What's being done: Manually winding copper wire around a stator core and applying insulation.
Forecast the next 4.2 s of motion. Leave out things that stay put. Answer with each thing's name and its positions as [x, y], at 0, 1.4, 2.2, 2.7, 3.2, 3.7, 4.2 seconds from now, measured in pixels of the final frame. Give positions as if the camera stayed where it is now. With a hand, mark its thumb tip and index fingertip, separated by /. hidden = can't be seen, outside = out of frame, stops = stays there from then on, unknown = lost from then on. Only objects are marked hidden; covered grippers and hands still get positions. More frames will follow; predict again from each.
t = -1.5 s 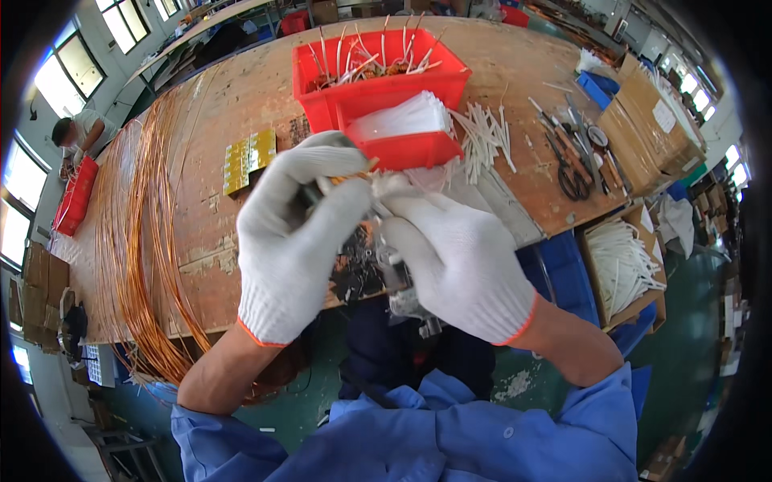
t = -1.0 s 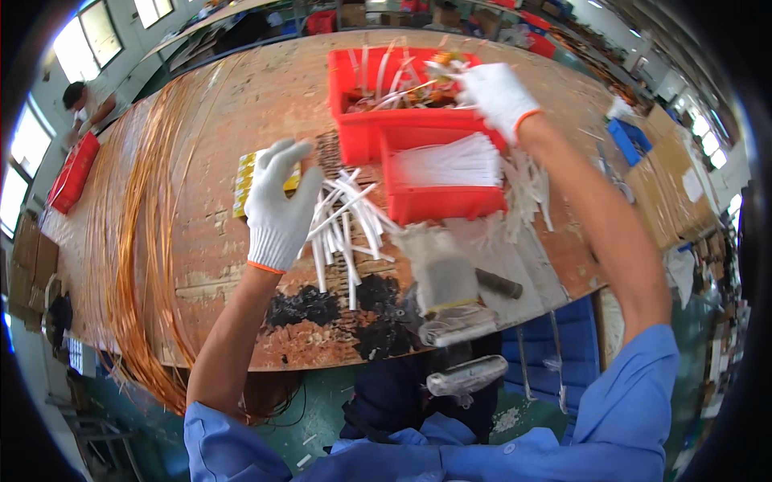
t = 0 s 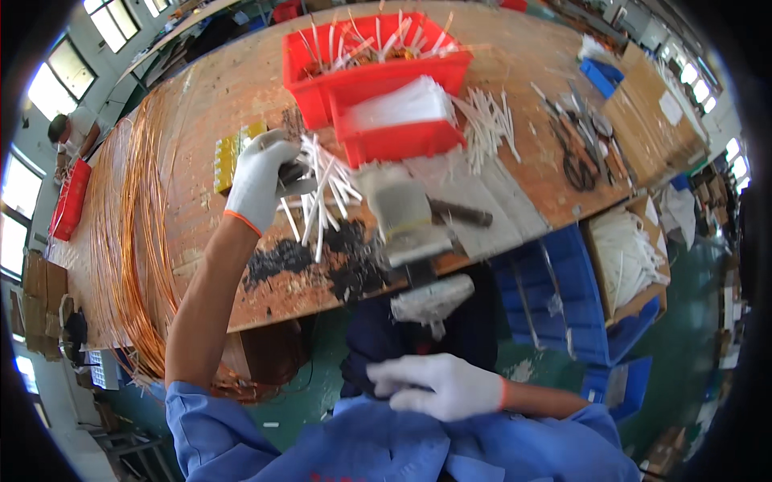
dark core with yellow end plate: [291, 176] [416, 255] [425, 275] stops
metal vise handle: [437, 329] [403, 337] [435, 332] stops
left hand: [294, 148]/[292, 134] [412, 266]/[394, 223] [194, 246]/[185, 237] [166, 251]/[162, 257] [160, 248]/[156, 249] [157, 242]/[163, 240] [176, 249]/[166, 251]
right hand: [391, 402]/[376, 377] [426, 339]/[434, 309] [467, 343]/[468, 325] [432, 357]/[427, 348] [364, 371]/[360, 361] [367, 384]/[363, 372] [359, 381]/[354, 373]

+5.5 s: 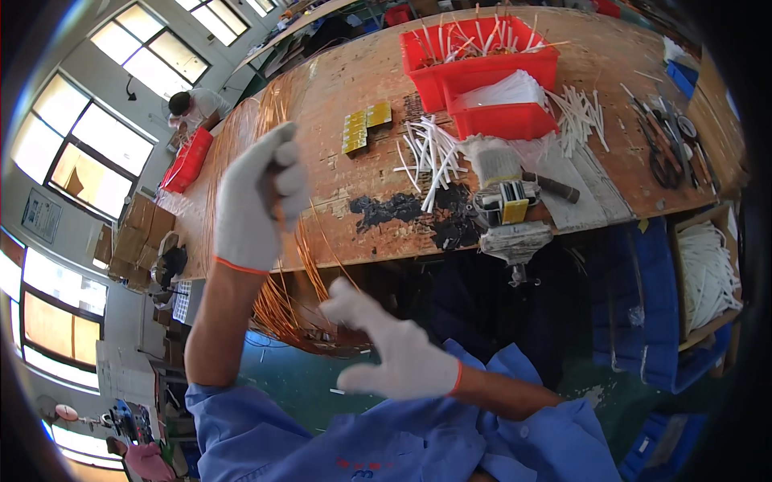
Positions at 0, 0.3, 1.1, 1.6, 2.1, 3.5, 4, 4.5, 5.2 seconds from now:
length of copper wire: [302, 253] [495, 293] [438, 301] [479, 285] [502, 292] [511, 320] [501, 326] [498, 329] [490, 339]
white insulation sleeve: hidden hidden hidden hidden hidden [463, 324] [487, 325] [486, 332] [480, 341]
left hand: [278, 131]/[297, 124] [321, 121]/[327, 118] [389, 210]/[402, 211] [407, 199]/[419, 207] [406, 185]/[414, 180] [460, 309]/[464, 312] [478, 331]/[495, 312] [477, 336]/[491, 319] [463, 344]/[483, 322]
right hand: [337, 373]/[342, 297] [554, 374]/[542, 386] [469, 353]/[467, 342] [502, 315]/[496, 303] [531, 320]/[521, 298] [516, 329]/[518, 319] [505, 338]/[507, 322] [503, 339]/[506, 327] [485, 346]/[496, 302]

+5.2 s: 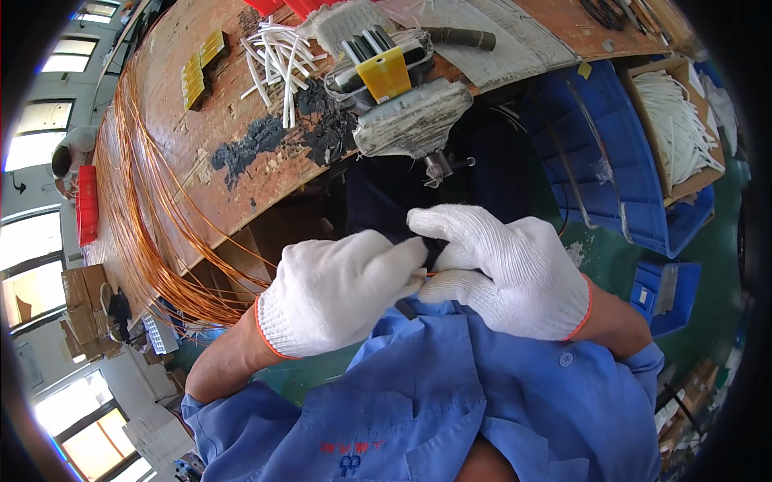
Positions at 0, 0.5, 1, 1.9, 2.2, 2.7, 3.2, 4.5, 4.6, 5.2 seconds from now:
length of copper wire: [429, 275] [425, 260] [423, 296] [329, 206] [340, 192] [265, 213] [298, 171] [448, 89] [470, 84] [467, 70]
white insulation sleeve: [417, 277] [350, 283] [298, 286] [373, 219] [388, 208] [298, 207] [389, 157] [421, 195] stops
left hand: [396, 286]/[412, 250] [392, 275]/[398, 253] [399, 308]/[391, 296] [467, 266]/[481, 216] [476, 280]/[467, 264] [408, 215]/[402, 192] [221, 181]/[203, 149] [394, 147]/[379, 107] [399, 150]/[383, 113] [396, 139]/[381, 101]
right hand: [422, 294]/[417, 224] [443, 272]/[451, 255] [440, 297]/[439, 291] [506, 269]/[499, 265] [522, 270]/[515, 261] [466, 199]/[459, 186] [512, 160]/[495, 133] [458, 44]/[444, 36] outside outside

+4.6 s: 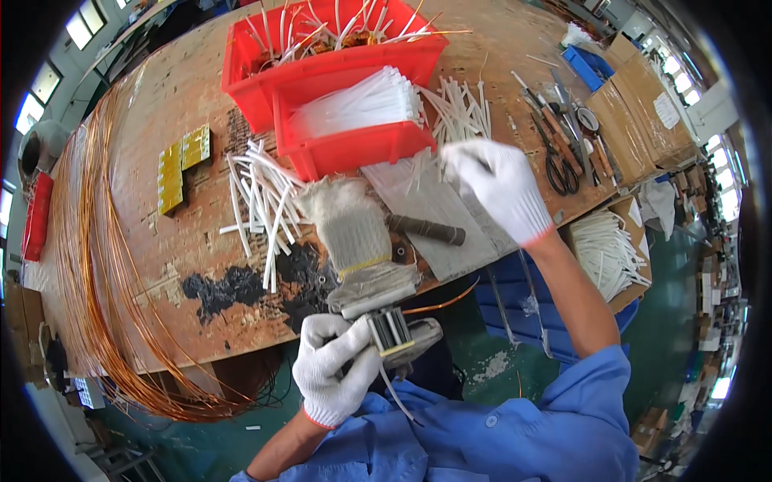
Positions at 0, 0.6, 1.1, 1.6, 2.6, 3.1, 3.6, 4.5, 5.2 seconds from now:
length of copper wire: [440, 305] [442, 297] [442, 297] [442, 297] [395, 298] [389, 315] [383, 332] [385, 306] [390, 318]
white insulation sleeve: [393, 392] [393, 389] [394, 384] [394, 381] [381, 343] [383, 376] [384, 408] [377, 329] [376, 342]
white zip tie: [432, 147] [407, 145] [389, 376] [398, 395] stops
left hand: [374, 348]/[369, 325] [373, 339]/[368, 313] [400, 349]/[370, 300] [395, 326]/[375, 299] [394, 331]/[353, 297] [401, 334]/[373, 303] [379, 338]/[370, 301] [410, 324]/[365, 294] [428, 327]/[382, 297]
right hand: [451, 157]/[446, 161] [523, 118]/[513, 123] [417, 330]/[428, 318] [459, 304]/[457, 263] [419, 281]/[434, 278] [364, 403]/[369, 370] [418, 312]/[413, 299] [385, 274]/[409, 268] [437, 323]/[448, 317]

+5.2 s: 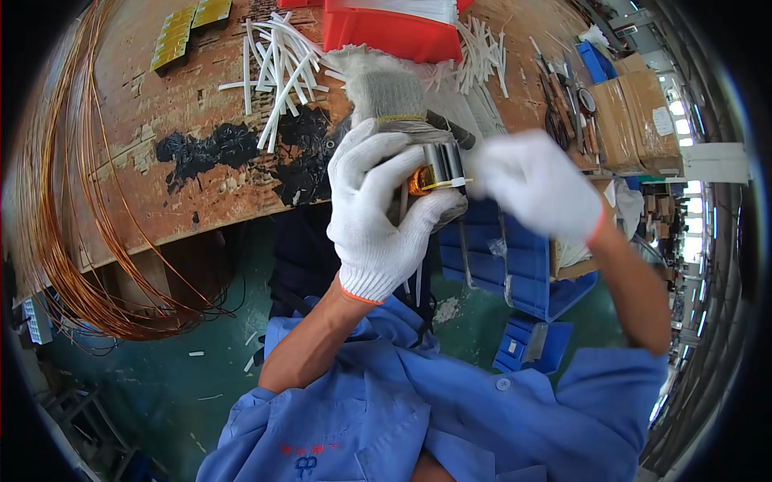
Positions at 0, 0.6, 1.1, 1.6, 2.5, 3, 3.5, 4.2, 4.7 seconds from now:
length of copper wire: [419, 182] [427, 189] [416, 167] [423, 181] [435, 209] [445, 213] [412, 179] [430, 185] [443, 190]
white insulation sleeve: [404, 202] [406, 289] [408, 208] stops
left hand: [451, 203]/[423, 151] [453, 205]/[429, 154] [444, 192]/[421, 154] [431, 222]/[402, 176] [447, 212]/[425, 155] [455, 208]/[435, 154] [455, 211]/[423, 169] [440, 232]/[423, 183] [458, 217]/[427, 158]
right hand: [473, 192]/[478, 193] [483, 223]/[481, 210] [428, 121]/[451, 132] [377, 237]/[373, 203] [433, 293]/[447, 277] [445, 299]/[455, 284] [409, 130]/[418, 131] [384, 244]/[374, 218] [450, 292]/[451, 278]

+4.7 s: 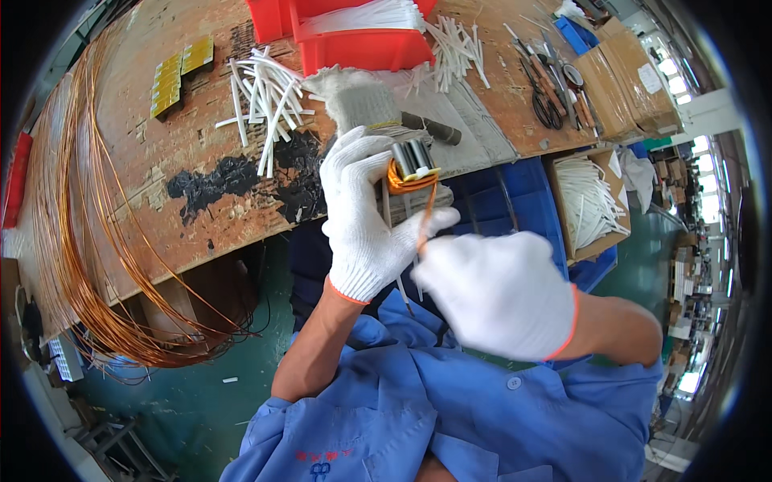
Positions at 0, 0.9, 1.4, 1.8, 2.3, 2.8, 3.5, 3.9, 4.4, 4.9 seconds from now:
length of copper wire: [416, 186] [400, 184] [407, 183] [412, 182] [393, 179] [495, 291] [436, 221] [399, 182] [509, 281] [400, 185]
left hand: [441, 209]/[395, 159] [426, 194]/[380, 174] [418, 191]/[369, 166] [429, 199]/[379, 162] [413, 189]/[362, 163] [402, 198]/[345, 170] [424, 214]/[378, 176] [414, 195]/[377, 156] [425, 192]/[369, 151] [437, 205]/[384, 154]
right hand: [441, 281]/[440, 267] [346, 152]/[343, 142] [359, 230]/[362, 201] [456, 231]/[467, 229] [399, 130]/[429, 139] [345, 188]/[349, 169] [373, 236]/[363, 217] [434, 167]/[453, 175] [353, 175]/[343, 155] [424, 286]/[418, 264]

